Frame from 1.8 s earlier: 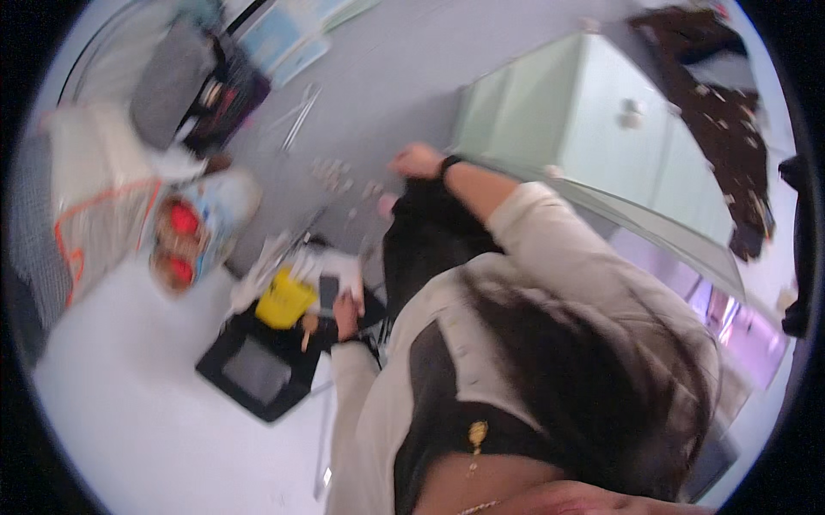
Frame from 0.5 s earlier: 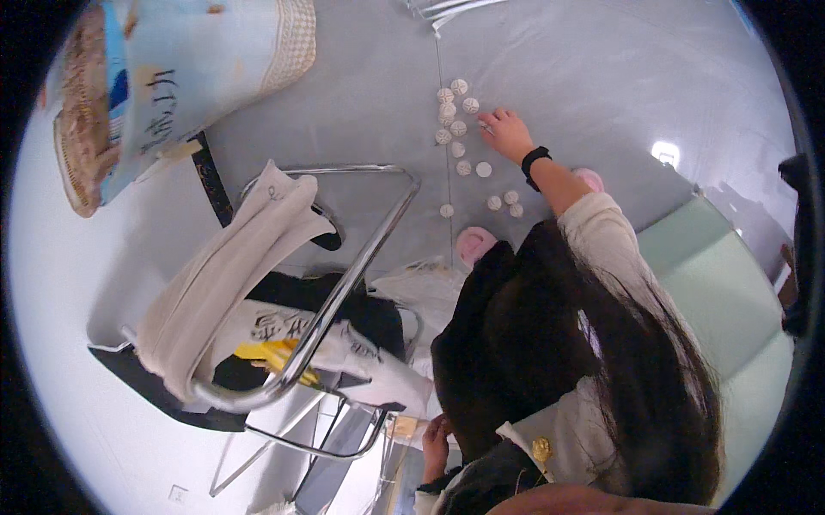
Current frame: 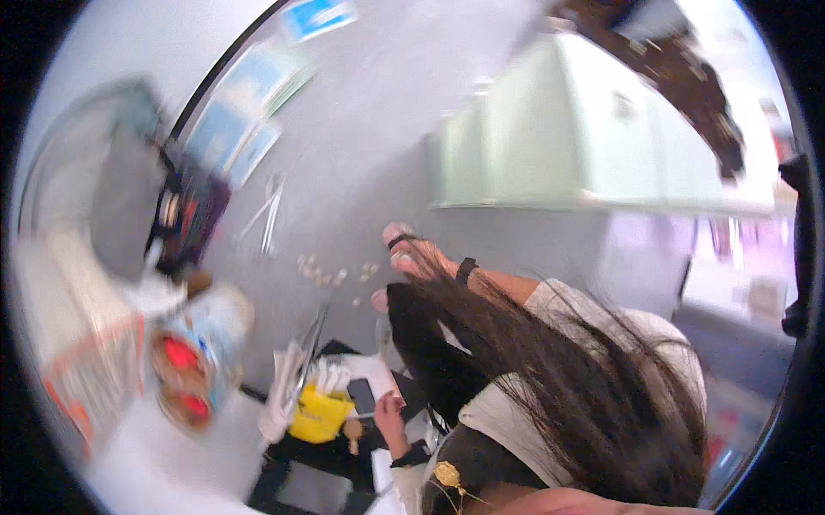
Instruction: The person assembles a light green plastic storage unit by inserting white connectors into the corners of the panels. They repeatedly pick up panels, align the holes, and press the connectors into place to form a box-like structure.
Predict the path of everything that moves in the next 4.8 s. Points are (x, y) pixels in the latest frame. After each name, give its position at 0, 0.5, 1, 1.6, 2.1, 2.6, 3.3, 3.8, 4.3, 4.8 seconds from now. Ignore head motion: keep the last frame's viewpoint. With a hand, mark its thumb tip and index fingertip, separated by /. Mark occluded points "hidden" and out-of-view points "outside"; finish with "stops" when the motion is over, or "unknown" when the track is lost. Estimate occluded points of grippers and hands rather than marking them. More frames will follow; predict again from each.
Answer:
white plastic connector: hidden (781, 270) (749, 192) (734, 230) (717, 261) (785, 228) (782, 217) stops
left hand: (389, 399)/(392, 392) (444, 266)/(441, 260) (562, 285)/(550, 278) (629, 248)/(624, 238) (752, 265)/(762, 255) (758, 211)/(764, 204) stops
right hand: (398, 268)/(394, 257) (767, 276)/(766, 257) (739, 200)/(733, 188) (770, 184)/(766, 173) (716, 259)/(708, 253) (774, 227)/(773, 208) (766, 222)/(772, 201) stops

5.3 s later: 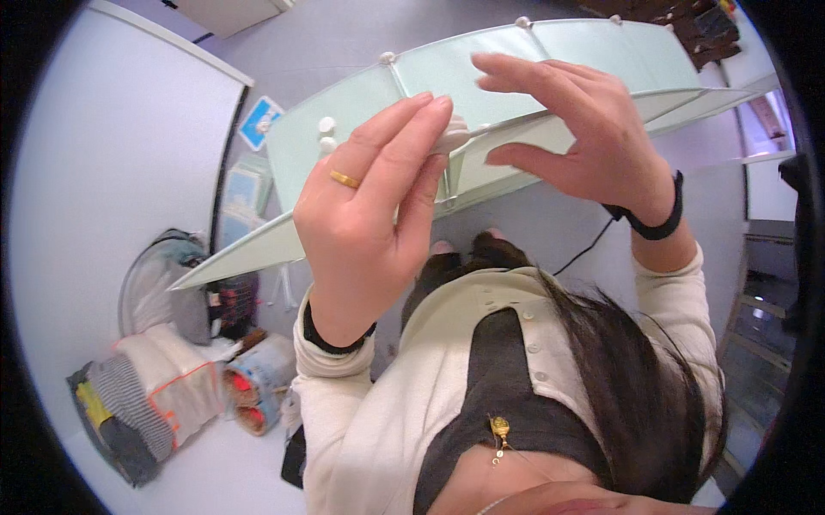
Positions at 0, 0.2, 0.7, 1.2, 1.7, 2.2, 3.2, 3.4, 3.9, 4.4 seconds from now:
white plastic connector: (450, 134) (450, 149) (409, 146) (411, 140) (412, 134) (412, 134) (412, 134) (462, 140) (463, 137) (429, 150)
left hand: (426, 150)/(439, 106) (434, 96)/(427, 90) (456, 36)/(437, 80) (459, 68)/(463, 126) (373, 20)/(398, 37) (364, 195)/(347, 185) (420, 171)/(399, 127) (470, 150)/(438, 104) (471, 154)/(438, 112) (330, 227)/(313, 153)
right hand: (498, 143)/(483, 71) (507, 151)/(508, 116) (493, 136)/(502, 127) (513, 131)/(527, 139) (500, 127)/(501, 106) (483, 176)/(452, 108) (524, 137)/(522, 108) (543, 141)/(538, 120) (537, 148)/(528, 123) (647, 122)/(634, 84)

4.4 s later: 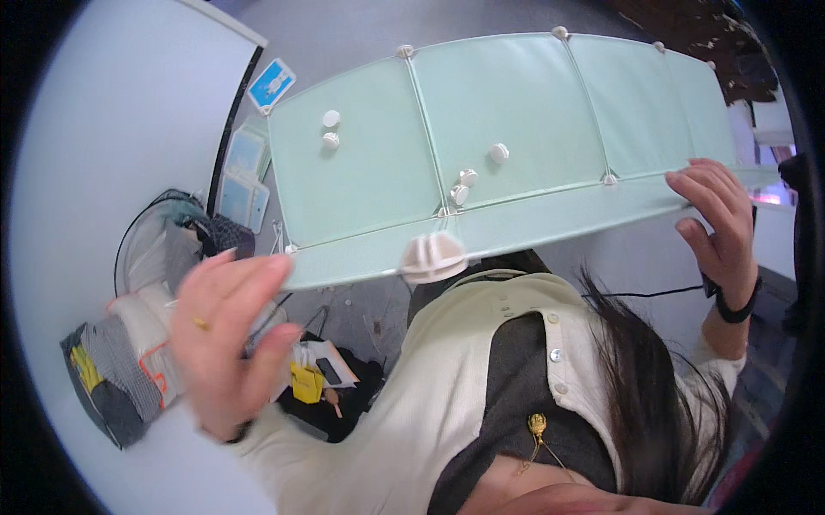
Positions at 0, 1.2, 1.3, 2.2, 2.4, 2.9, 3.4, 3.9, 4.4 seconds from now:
white plastic connector: (499, 153) (496, 45) (557, 39) (763, 225) (744, 190) (752, 191) (751, 204) (750, 201) (740, 200)
left hand: (306, 330)/(285, 261) (465, 67)/(494, 25) (465, 89)/outside (722, 227)/(739, 208) (712, 201)/(717, 192) (716, 194)/(724, 188) (711, 206)/(720, 203) (705, 202)/(720, 199) (709, 206)/(723, 192)
right hand: (672, 227)/(675, 177) (671, 217)/(686, 193) (682, 219)/(702, 191) (749, 218)/(763, 195) (734, 192)/(743, 165) (743, 197)/(751, 168) (741, 207)/(751, 182) (741, 204)/(752, 184) (737, 204)/(740, 183)

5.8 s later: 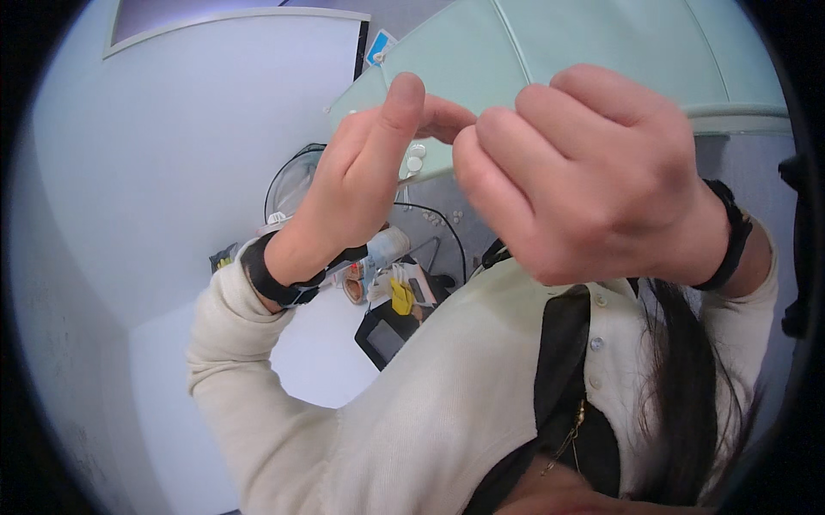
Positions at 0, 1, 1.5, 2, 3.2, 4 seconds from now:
white plastic connector: hidden (353, 189) (320, 212) hidden (458, 84) (314, 188)
left hand: (407, 70)/(472, 131) (331, 205)/(321, 188) (367, 189)/(348, 195) (368, 194)/(353, 194) (366, 176)/(353, 157) (154, 161)/(169, 128)
right hand: (525, 160)/(519, 146) (372, 210)/(333, 133) (246, 183)/(334, 141) (285, 190)/(370, 144) (568, 148)/(521, 127) (577, 318)/(609, 206)

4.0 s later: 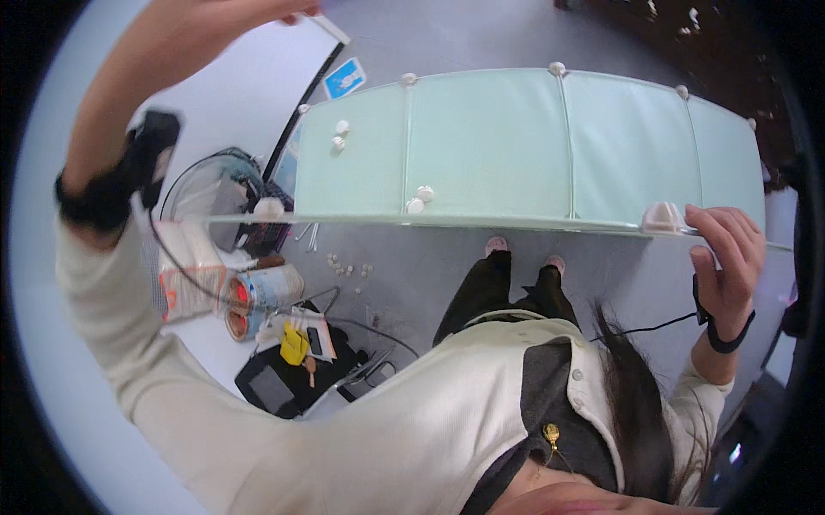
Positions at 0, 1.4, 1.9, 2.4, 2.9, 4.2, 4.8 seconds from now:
white plastic connector: (424, 194) hidden (506, 242) (676, 165) (704, 190) (687, 182) (617, 143)
left hand: (297, 6)/outside (365, 71)/(370, 57) (550, 281)/(578, 262) (656, 186)/(658, 171) (650, 180)/(656, 171) (652, 179)/(662, 171) (732, 149)/(710, 124)
right hand: (684, 249)/(692, 213) (647, 246)/(654, 215) (555, 310)/(573, 276) (692, 198)/(698, 173) (694, 196)/(701, 167) (696, 194)/(685, 164) (719, 195)/(725, 177)

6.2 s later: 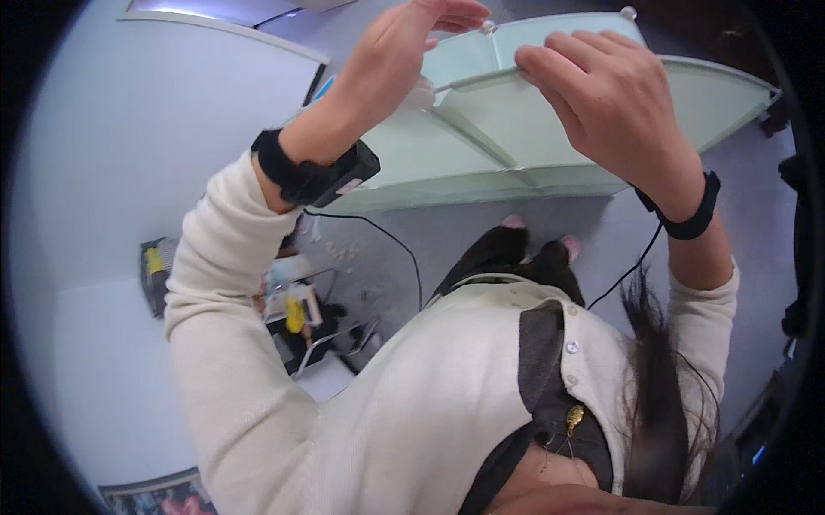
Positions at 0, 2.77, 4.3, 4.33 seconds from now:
left hand: outside/(473, 17) (297, 160)/(303, 155) unknown
right hand: (538, 74)/(536, 63) (594, 62)/(598, 30) unknown

